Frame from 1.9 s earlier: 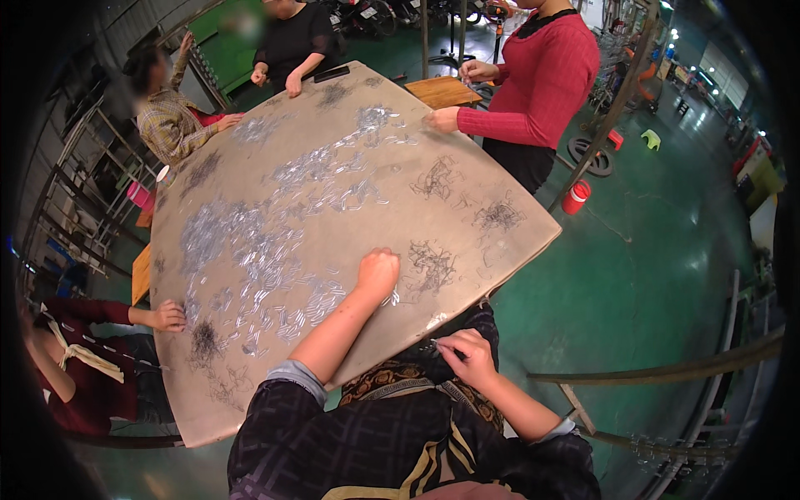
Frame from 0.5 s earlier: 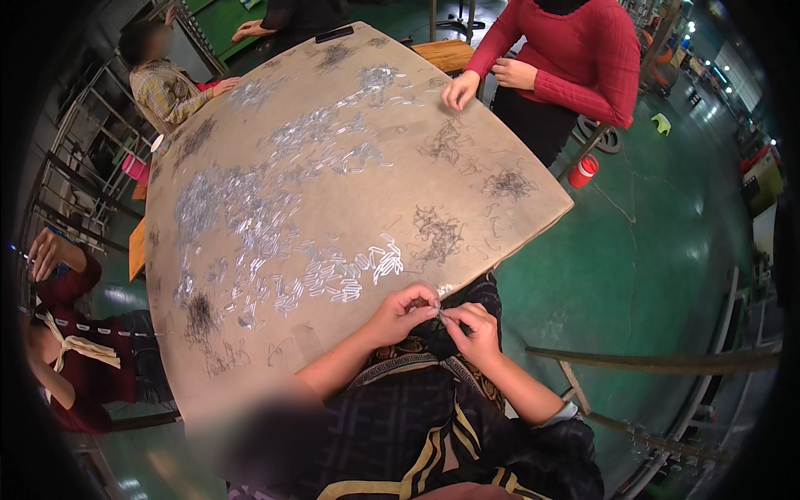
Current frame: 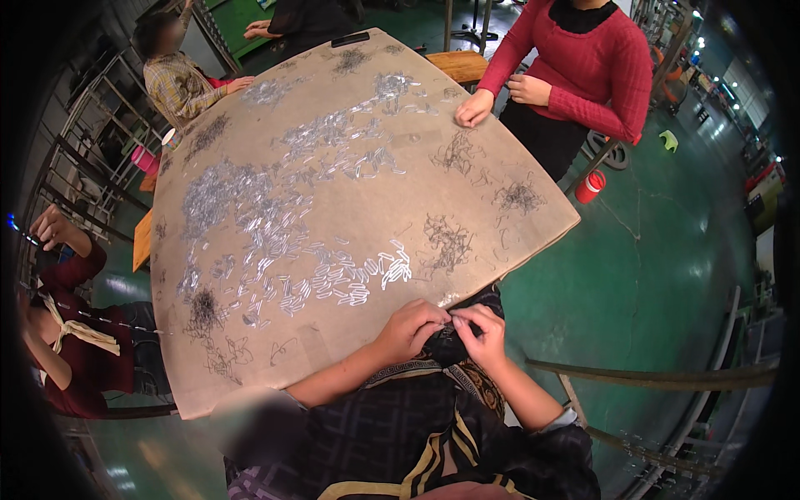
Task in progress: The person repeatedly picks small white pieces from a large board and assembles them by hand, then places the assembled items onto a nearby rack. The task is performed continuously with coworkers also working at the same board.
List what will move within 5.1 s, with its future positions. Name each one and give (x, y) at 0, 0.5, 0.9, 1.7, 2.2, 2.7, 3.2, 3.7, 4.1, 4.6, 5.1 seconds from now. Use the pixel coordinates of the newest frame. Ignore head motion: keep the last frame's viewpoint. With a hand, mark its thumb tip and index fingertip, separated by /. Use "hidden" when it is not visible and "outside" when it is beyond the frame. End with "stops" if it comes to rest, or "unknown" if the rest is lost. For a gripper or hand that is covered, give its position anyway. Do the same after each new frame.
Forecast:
bunch of small silver pieces and wire hooks: (450, 317) (444, 331) (448, 330) (451, 316) (457, 324) (454, 321) (449, 325) (444, 326) (442, 324) (441, 327) (437, 329)
left hand: (438, 326)/(441, 321) (436, 333)/(439, 330) (437, 332)/(439, 331) (443, 323)/(442, 320) (448, 331)/(446, 326) (413, 291)/(413, 285) (415, 278)/(416, 273) (409, 282)/(408, 276) (431, 321)/(431, 318) (437, 325)/(437, 322) (430, 330)/(432, 327)
right hand: (455, 321)/(455, 316) (403, 273)/(412, 266) (408, 270)/(411, 262) (456, 318)/(456, 312) (463, 324)/(463, 316) (458, 326)/(457, 321) (453, 331)/(454, 325) (447, 331)/(449, 326) (450, 329)/(451, 324) (446, 331)/(447, 326) (423, 286)/(414, 274)

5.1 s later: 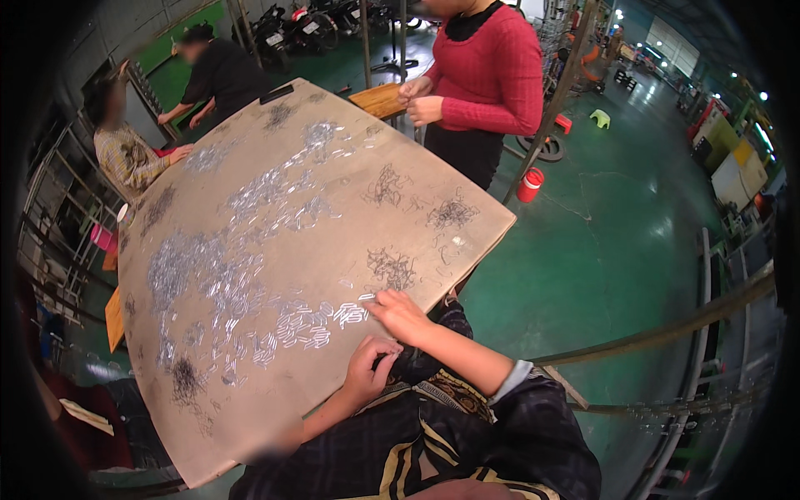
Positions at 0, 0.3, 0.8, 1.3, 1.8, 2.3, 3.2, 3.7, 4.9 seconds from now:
small silver oblong piece: hidden hidden (391, 317) (405, 336) hidden hidden hidden hidden hidden
left hand: (393, 355)/(393, 352) (392, 355)/(394, 352) (399, 354)/(400, 349) (403, 354)/(401, 349) (388, 336)/(388, 333) (384, 295)/(380, 294) (372, 305)/(369, 305) (397, 347)/(394, 345) (395, 357)/(390, 355)
right hand: (379, 317)/(369, 307) (376, 314)/(371, 310) (393, 325)/(393, 320) (410, 339)/(409, 335) (412, 343)/(410, 337) unknown

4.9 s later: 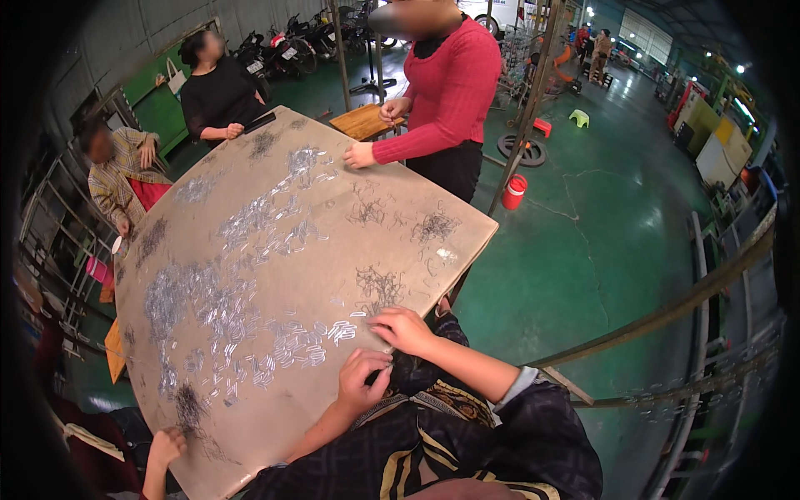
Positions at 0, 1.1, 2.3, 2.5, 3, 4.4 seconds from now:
bunch of small silver pieces and wire hooks: (390, 361) (397, 367) (398, 352) (404, 349) (402, 356) hidden
left hand: (389, 368)/(383, 366) (395, 373)/(391, 371) (402, 365)/(397, 363) (406, 364)/(401, 362) (404, 369)/(399, 363) outside
right hand: (374, 333)/(371, 323) (354, 317)/(356, 314) (400, 347)/(396, 337) (405, 350)/(402, 338) (408, 355)/(404, 348) unknown

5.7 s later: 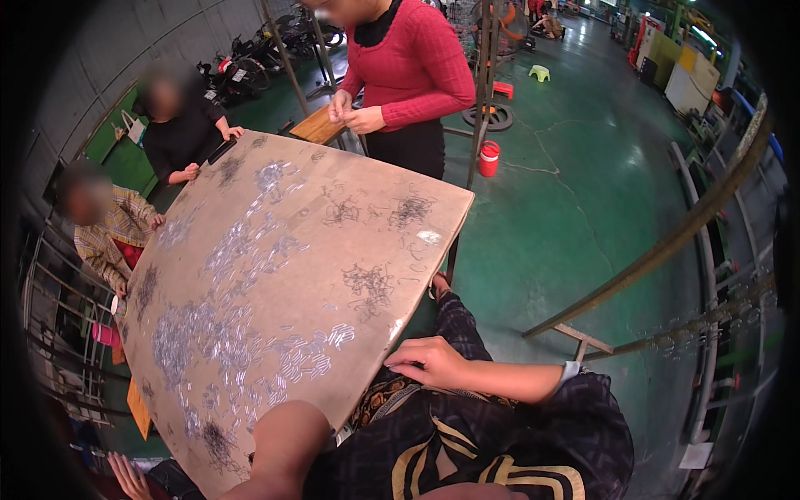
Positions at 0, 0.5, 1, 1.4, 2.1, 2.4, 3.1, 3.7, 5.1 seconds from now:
right hand: (396, 371)/(391, 364) (396, 370)/(390, 364) (395, 371)/(389, 365) (397, 373)/(391, 365) (398, 373)/(391, 366) (398, 372)/(391, 367) (406, 370)/(400, 364) (404, 372)/(398, 366) (408, 361)/(397, 343)

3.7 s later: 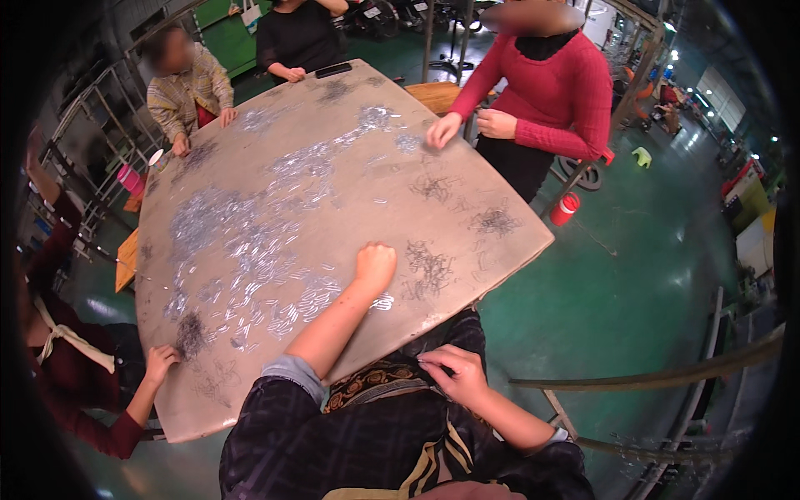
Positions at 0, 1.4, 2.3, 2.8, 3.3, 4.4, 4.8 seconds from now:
bunch of small silver pieces and wire hooks: (420, 359) (427, 348) stops
small silver oblong piece: hidden hidden hidden (384, 300) (431, 312) hidden hidden
left hand: (385, 256)/(384, 258) (421, 349)/(422, 345) (423, 363)/(429, 354) (425, 361)/(432, 354) (429, 355)/(434, 349) (426, 352)/(423, 347) (426, 355)/(424, 349)
right hand: (422, 365)/(421, 357) (429, 357)/(431, 335) (383, 311)/(379, 302) (384, 308)/(387, 302) (433, 322)/(434, 312) (435, 343)/(435, 336) (436, 347)/(436, 339)

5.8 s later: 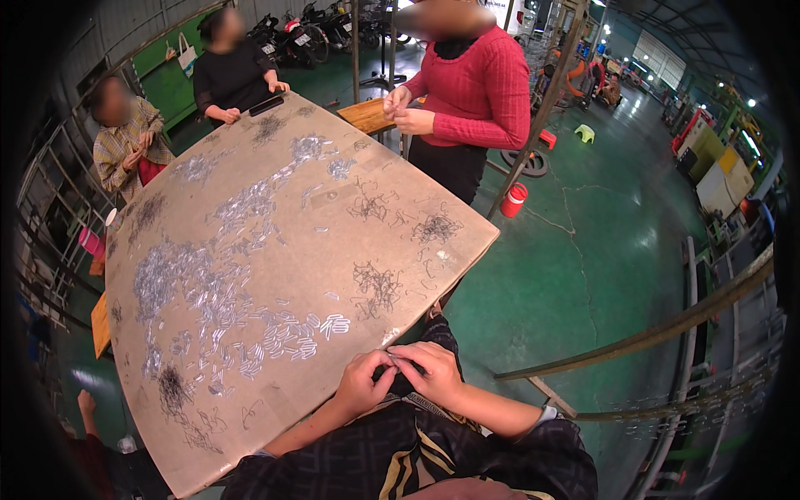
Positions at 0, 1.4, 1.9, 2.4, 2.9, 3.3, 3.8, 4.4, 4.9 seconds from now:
left hand: (394, 370)/(390, 365) (368, 341)/(368, 335) (355, 303)/(354, 302) (338, 296)/(336, 294) (349, 327)/(345, 323) (352, 334)/(348, 333) (385, 364)/(384, 361) (388, 361)/(386, 356) (383, 372)/(379, 370)
right hand: (398, 360)/(394, 350) (403, 364)/(398, 354) (397, 365)/(393, 356) (400, 367)/(396, 356) (396, 367)/(392, 355) (394, 364)/(391, 350) (398, 363)/(396, 343) (397, 365)/(394, 345) (370, 339)/(365, 328)

